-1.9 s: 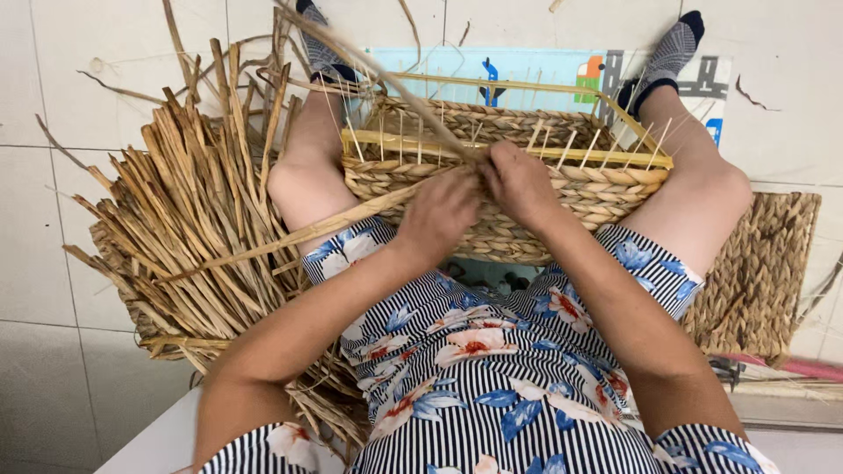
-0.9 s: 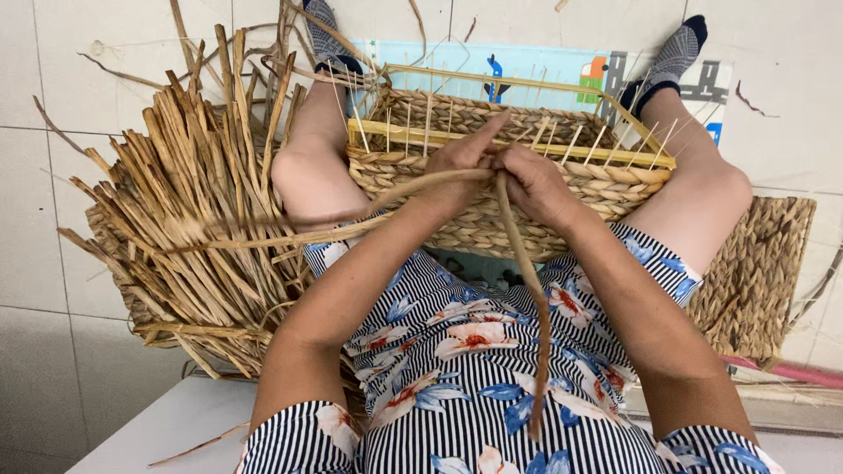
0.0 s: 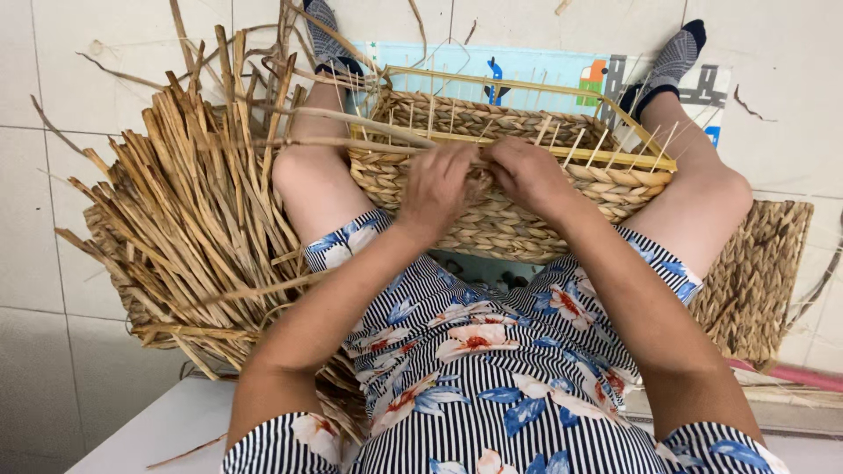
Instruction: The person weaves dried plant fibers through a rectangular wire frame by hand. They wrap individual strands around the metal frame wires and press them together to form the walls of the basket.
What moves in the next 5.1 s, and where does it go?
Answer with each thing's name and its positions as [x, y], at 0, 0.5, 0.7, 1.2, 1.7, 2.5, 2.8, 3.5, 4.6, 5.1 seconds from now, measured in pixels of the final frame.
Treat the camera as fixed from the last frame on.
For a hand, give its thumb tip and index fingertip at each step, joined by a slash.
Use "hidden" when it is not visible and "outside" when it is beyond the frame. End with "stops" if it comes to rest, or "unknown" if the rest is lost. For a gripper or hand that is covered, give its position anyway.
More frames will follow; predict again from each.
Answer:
thick dried fiber strand: [310, 279] [405, 242] [413, 241] [407, 245] [408, 244] [403, 250] [472, 196] [320, 154] [361, 111] [350, 148]
pair of thin dried fiber strands: [375, 132] [339, 207] [333, 175] [338, 186] [339, 176] [372, 181] [374, 175] [323, 199] [411, 249] [379, 282]
short fiber scrap: hidden hidden hidden hidden hidden [74, 27] [166, 22] stops
left hand: [475, 178]/[469, 153] [430, 185]/[427, 188] [404, 153]/[411, 144] [426, 138]/[428, 130] [422, 145]/[425, 145] [177, 93]/[86, 46] [470, 203]/[459, 181] [433, 147]/[436, 138] [448, 168]/[447, 163] [447, 198]/[433, 174]
right hand: [489, 168]/[491, 161] [493, 150]/[496, 155] [496, 151]/[499, 153] [495, 153]/[500, 152] [494, 153]/[497, 154] [496, 154]/[498, 154] [496, 154]/[498, 153] [477, 166]/[485, 159] [480, 165]/[479, 159] [481, 150]/[480, 147]

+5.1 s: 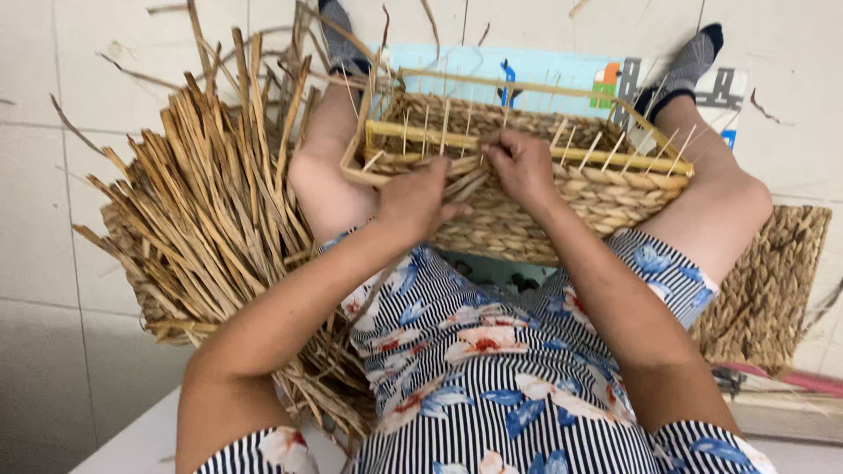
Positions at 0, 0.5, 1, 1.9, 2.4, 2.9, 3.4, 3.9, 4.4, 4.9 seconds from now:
woven basket on wire frame: [524, 176] [527, 175] [529, 176] [543, 182] [561, 200] stops
thick dried fiber strand: [356, 145] [359, 118] [356, 156] [422, 207] [436, 248] [432, 252] [418, 299] [403, 303] [304, 227] [340, 87]
pair of thin dried fiber strands: [382, 279] [325, 165] [371, 106] [425, 84] [442, 124] [464, 165] [359, 193] [376, 230] [466, 185] [372, 206]
left hand: [451, 196]/[438, 172] [427, 160]/[432, 151] [428, 169]/[436, 154] [398, 162]/[387, 144] [418, 221]/[403, 195] [495, 190]/[495, 188] [460, 187]/[466, 176] [464, 221]/[460, 196] [429, 189]/[434, 175] [467, 192]/[472, 182]
right hand: [486, 150]/[485, 146] [476, 154]/[484, 141] [466, 163]/[473, 153] [486, 143]/[496, 145] [509, 171]/[522, 174] [509, 190]/[513, 177] [497, 195]/[494, 186] [501, 172]/[497, 169] [504, 173]/[510, 165] [484, 181]/[490, 173]

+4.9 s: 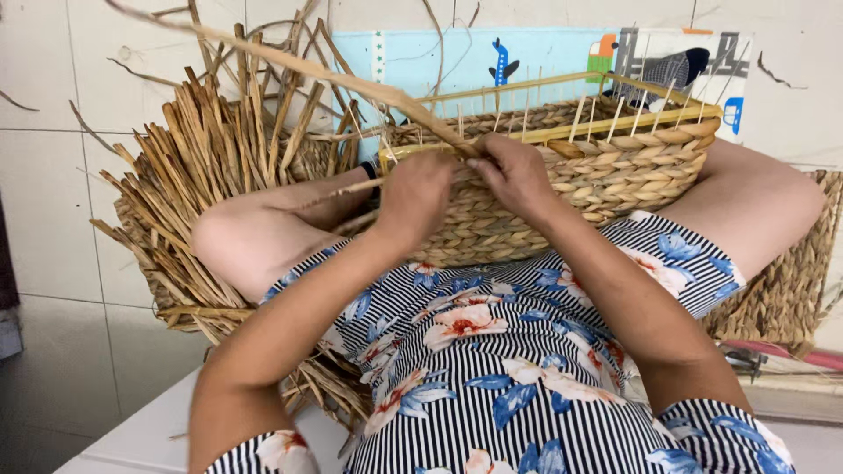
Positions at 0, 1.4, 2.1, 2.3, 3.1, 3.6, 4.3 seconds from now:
woven basket on wire frame: [551, 171] [546, 171] [547, 172] [550, 171] [546, 171] [530, 170] [531, 169]
thick dried fiber strand: [316, 72] [322, 183] [347, 188] [317, 182] [295, 202] [378, 286] [359, 322]
pair of thin dried fiber strands: [356, 191] [414, 254] [443, 184] [439, 166] [360, 127] [419, 167] [365, 176]
left hand: [451, 171]/[455, 160] [425, 173]/[430, 155] [430, 204]/[427, 188] [408, 179]/[415, 163] [380, 209]/[381, 199] [442, 173]/[437, 156] [431, 194]/[430, 183]
right hand: [470, 159]/[475, 151] [461, 176]/[461, 161] [465, 146]/[471, 142] [467, 147]/[476, 144] [443, 161]/[452, 157] [448, 180]/[448, 172] [433, 168]/[434, 165]

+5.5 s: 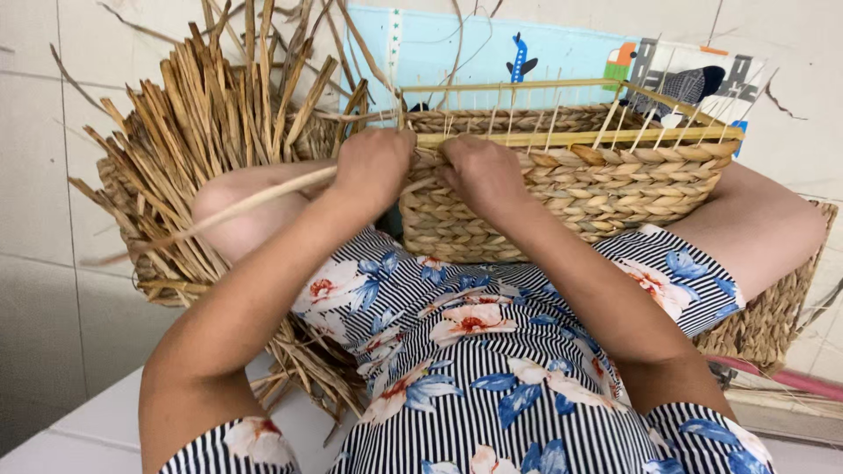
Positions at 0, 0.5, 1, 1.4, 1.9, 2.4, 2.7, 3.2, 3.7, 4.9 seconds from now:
thick dried fiber strand: [263, 198] [357, 166] [318, 151] [284, 232] [293, 219] [303, 216] [418, 160] [271, 228] [395, 250] [261, 159]
pair of thin dried fiber strands: [415, 186] [388, 234] [406, 259] [392, 234] [395, 234] [423, 185] [397, 173] [369, 103] [335, 122] [368, 172]
left hand: [397, 167]/[398, 162] [448, 163]/[441, 157] [442, 176]/[436, 172] [408, 171]/[407, 159] [414, 172]/[407, 163] [422, 208]/[420, 193] [401, 152]/[396, 149] [420, 164]/[413, 159] [429, 175]/[425, 167] [389, 153]/[384, 148]
right hand: [439, 167]/[450, 153] [453, 168]/[456, 160] [444, 158]/[443, 154] [451, 138]/[451, 138] [441, 144]/[444, 144] [446, 144]/[449, 143] [451, 144]/[458, 143] [429, 156]/[437, 150] [428, 148]/[435, 143] [430, 146]/[434, 142]

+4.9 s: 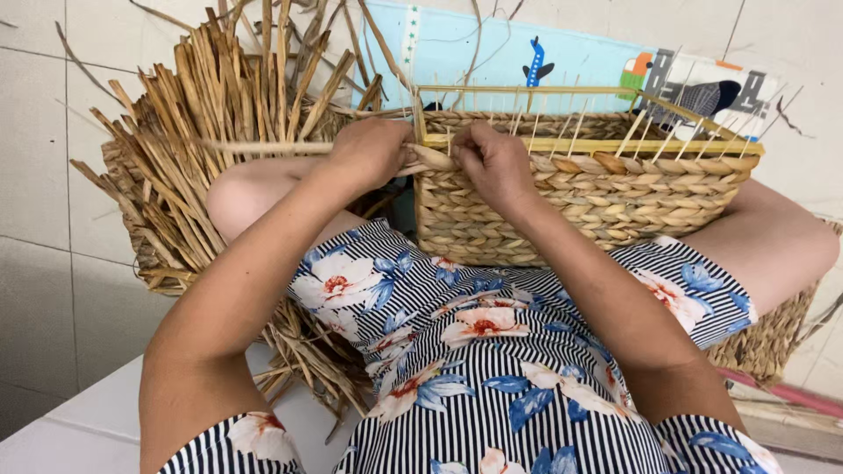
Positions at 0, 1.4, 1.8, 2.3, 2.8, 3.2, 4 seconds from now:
thick dried fiber strand: [283, 147] [461, 203] [541, 159] [518, 152] [515, 142] [403, 150] [381, 144]
pair of thin dried fiber strands: [411, 167] [398, 186] stops
left hand: [411, 149]/[406, 144] [419, 144]/[414, 129] [372, 134]/[372, 122] [414, 141]/[410, 139] [403, 152]/[398, 140] [384, 146]/[383, 124] [315, 133]/[324, 132]
right hand: [455, 145]/[459, 141] [438, 149]/[438, 142] [457, 146]/[457, 143] [458, 149]/[461, 142] [457, 151]/[461, 151] [484, 145]/[481, 140] [502, 148]/[500, 146]

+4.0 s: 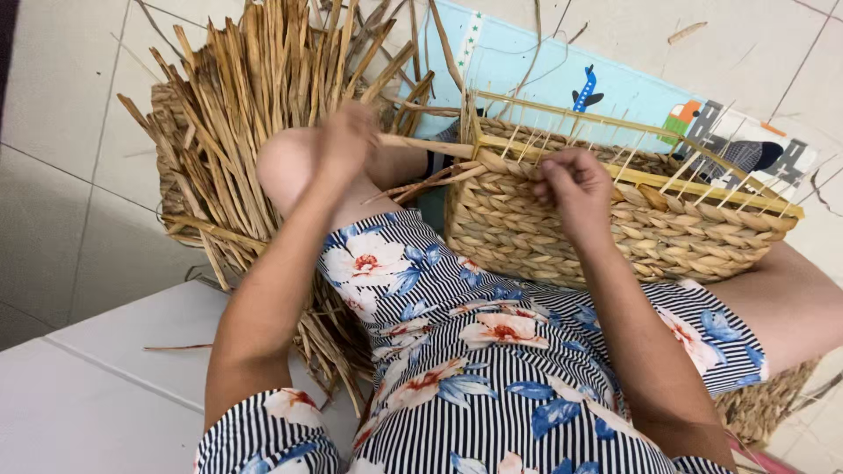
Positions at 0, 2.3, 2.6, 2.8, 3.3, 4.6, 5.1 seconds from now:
thick dried fiber strand: [421, 145] [353, 106] stops
pair of thin dried fiber strands: [424, 183] [424, 183] [424, 183] [424, 183] [434, 186] [486, 197] [479, 178]
long flat pale fiber strand: hidden [543, 95] [479, 52] [409, 149] [306, 170] [318, 192] [323, 166]
left hand: [369, 121]/[376, 122] [399, 79]/[438, 66] outside [400, 180]/[391, 58] [442, 136]/[448, 133] [491, 163]/[480, 159] [462, 190]/[470, 162]
right hand: [547, 166]/[545, 164] [745, 142]/[733, 130] [737, 109]/[726, 121] [544, 142]/[546, 134] [486, 166]/[488, 156] [513, 190]/[505, 166] [521, 173]/[503, 156]

